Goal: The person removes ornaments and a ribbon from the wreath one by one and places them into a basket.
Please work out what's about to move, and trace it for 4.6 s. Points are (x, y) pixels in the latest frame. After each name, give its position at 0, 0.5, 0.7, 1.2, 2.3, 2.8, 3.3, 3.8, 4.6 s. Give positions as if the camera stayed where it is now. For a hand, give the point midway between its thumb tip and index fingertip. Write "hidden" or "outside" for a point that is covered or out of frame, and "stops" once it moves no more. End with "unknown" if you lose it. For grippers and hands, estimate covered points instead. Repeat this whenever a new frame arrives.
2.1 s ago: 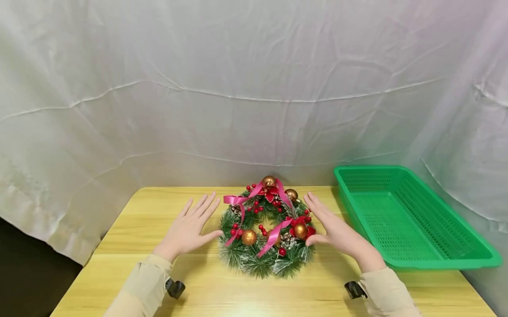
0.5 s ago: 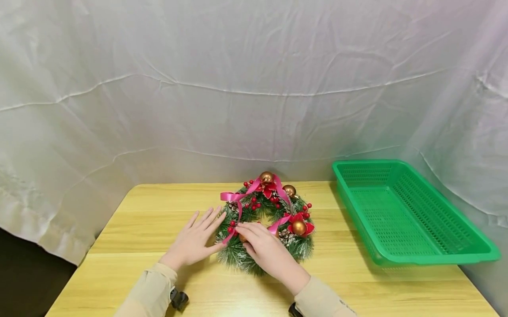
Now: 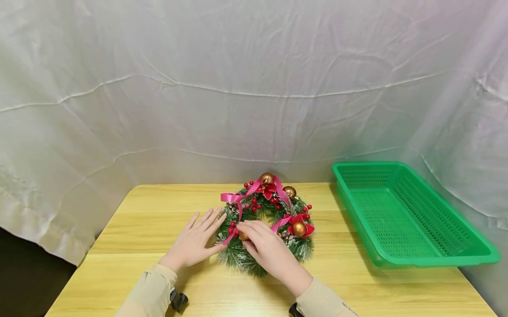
gold glitter ball ornament: (245, 235) (253, 226) (261, 224) (292, 221) (363, 218) (389, 220) (394, 231) (388, 251) hidden
right hand: (242, 234) (250, 226) (259, 224) (289, 221) (363, 217) (388, 217) (394, 222) (398, 223) (349, 223)

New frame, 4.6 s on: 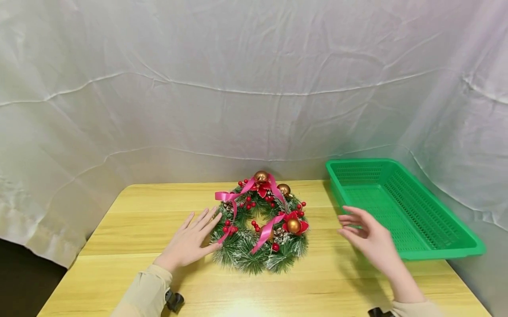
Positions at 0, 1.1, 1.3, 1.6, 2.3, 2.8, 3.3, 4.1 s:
right hand: (342, 219) (255, 220) (255, 223) (259, 226) (265, 227) stops

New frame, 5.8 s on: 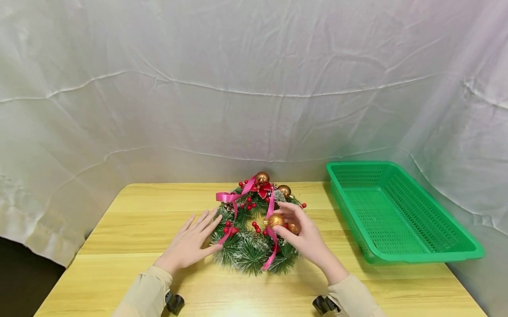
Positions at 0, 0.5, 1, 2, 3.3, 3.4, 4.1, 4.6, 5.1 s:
gold glitter ball ornament: (276, 222) (316, 217) (357, 224) (394, 222) (391, 230) (379, 232) stops
right hand: (278, 216) (318, 212) (360, 219) (395, 216) (389, 223) (389, 222) (346, 213) (297, 220) (291, 224)

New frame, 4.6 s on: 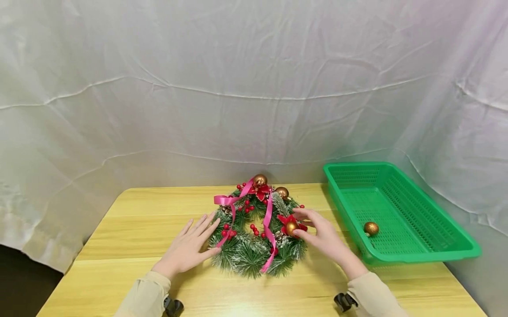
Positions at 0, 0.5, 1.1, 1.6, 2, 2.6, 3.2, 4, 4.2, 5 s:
matte gold ball ornament: (291, 228) (292, 229) (308, 218) (368, 217) (398, 222) (420, 222) (414, 230) (420, 247) stops
right hand: (295, 221) (289, 225) (307, 215) (364, 212) (394, 216) (415, 215) (407, 220) (401, 208) (371, 195) (297, 191)

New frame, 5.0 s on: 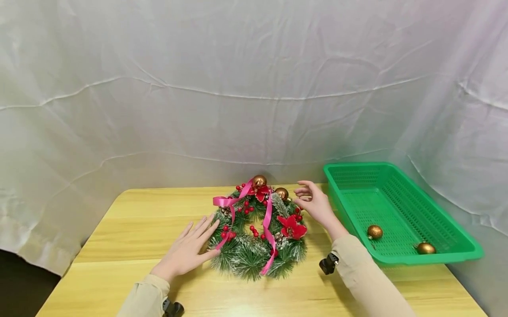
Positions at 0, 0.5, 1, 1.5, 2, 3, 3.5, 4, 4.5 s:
shiny gold ball ornament: (281, 194) (281, 194) (282, 194) (288, 186) (309, 187) (376, 211) (375, 211) (367, 216) (358, 217)
right hand: (297, 191) (292, 195) (292, 193) (299, 187) (322, 186) (392, 211) (390, 209) (378, 212) (376, 218)

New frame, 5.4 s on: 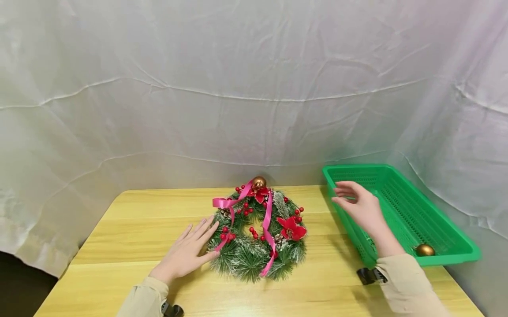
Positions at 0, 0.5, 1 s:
right hand: (335, 191) (291, 180) (264, 171)

